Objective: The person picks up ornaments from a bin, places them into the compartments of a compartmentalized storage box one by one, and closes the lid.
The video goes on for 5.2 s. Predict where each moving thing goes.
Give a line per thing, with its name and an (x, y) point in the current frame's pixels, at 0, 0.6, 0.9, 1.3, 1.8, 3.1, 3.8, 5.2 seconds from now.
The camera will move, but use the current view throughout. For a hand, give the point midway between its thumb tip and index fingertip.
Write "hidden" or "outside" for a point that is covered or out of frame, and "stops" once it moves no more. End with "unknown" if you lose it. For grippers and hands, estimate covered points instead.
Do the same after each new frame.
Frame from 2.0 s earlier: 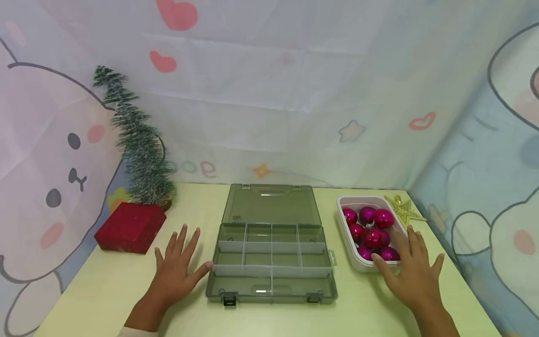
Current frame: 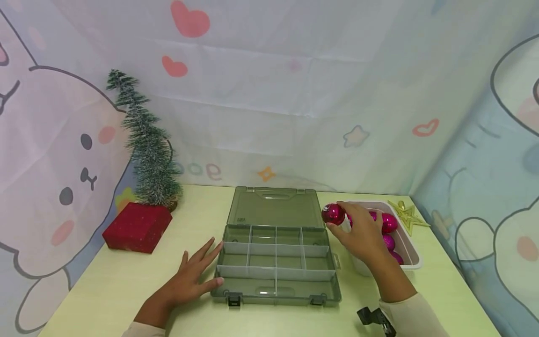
shiny pink ball ornament: (334, 214) (295, 219) (280, 220) (261, 222) (242, 227) (236, 238) stops
right hand: (328, 211) (293, 216) (277, 217) (260, 218) (241, 222) (283, 212) (341, 210) (377, 218)

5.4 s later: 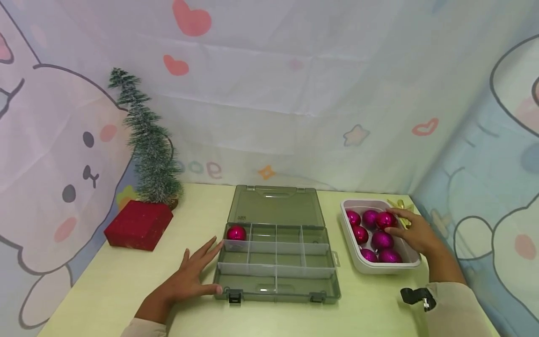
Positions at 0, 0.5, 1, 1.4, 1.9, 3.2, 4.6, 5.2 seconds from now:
shiny pink ball ornament: (386, 221) (384, 218) (369, 214) (343, 213) (307, 216) (266, 228) (263, 238) (263, 238)
right hand: (376, 217) (375, 213) (361, 209) (339, 209) (304, 213) (266, 223) (291, 217) (330, 213)

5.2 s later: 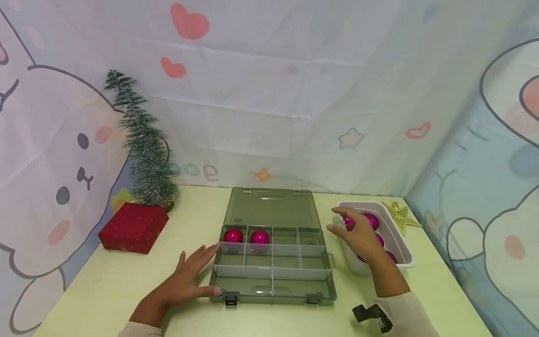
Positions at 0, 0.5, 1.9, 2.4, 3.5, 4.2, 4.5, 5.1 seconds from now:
shiny pinkish-red ball ornament: (355, 236) (355, 236) (355, 236) (355, 235) (361, 221) (349, 213) (334, 214) (301, 223)
right hand: (325, 215) (345, 216) (347, 231) (348, 231) (355, 213) (337, 207) (324, 208) (296, 217)

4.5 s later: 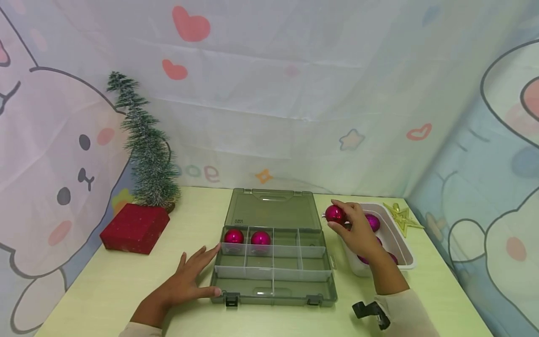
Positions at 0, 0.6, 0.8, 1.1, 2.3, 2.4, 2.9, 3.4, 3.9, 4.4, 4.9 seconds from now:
shiny pinkish-red ball ornament: (335, 215) (302, 224) (295, 228) (290, 230) (288, 236) (286, 240) stops
right hand: (325, 209) (297, 218) (290, 222) (286, 225) (285, 230) (285, 230) (288, 225) (305, 218) (334, 212) (344, 214) (347, 218)

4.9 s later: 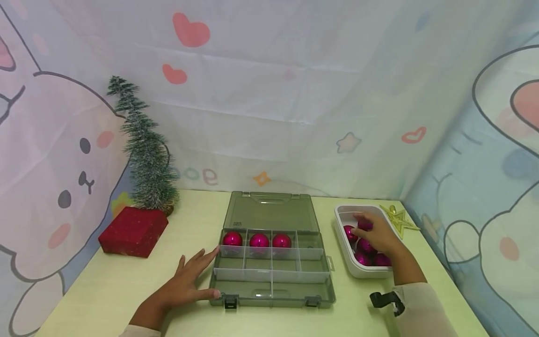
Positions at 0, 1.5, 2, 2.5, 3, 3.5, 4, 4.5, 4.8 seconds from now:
shiny pink ball ornament: (350, 233) (352, 228) (360, 219) (353, 217) (335, 222) (320, 227) (312, 234) (311, 237) (311, 239)
right hand: (345, 220) (346, 223) (352, 211) (344, 213) (327, 217) (312, 222) (305, 227) (305, 232) (305, 233)

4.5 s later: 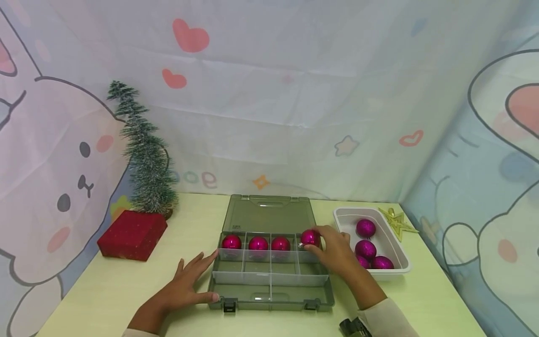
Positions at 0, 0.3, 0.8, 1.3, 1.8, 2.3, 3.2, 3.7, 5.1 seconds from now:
matte purple ball ornament: (365, 250) (365, 250) (365, 250) (365, 250) (365, 250) (365, 250) (365, 250) (364, 248) (358, 223)
right hand: (304, 234) (304, 236) (304, 235) (310, 228) (334, 222) (350, 228) (354, 239) (354, 240) (348, 218)

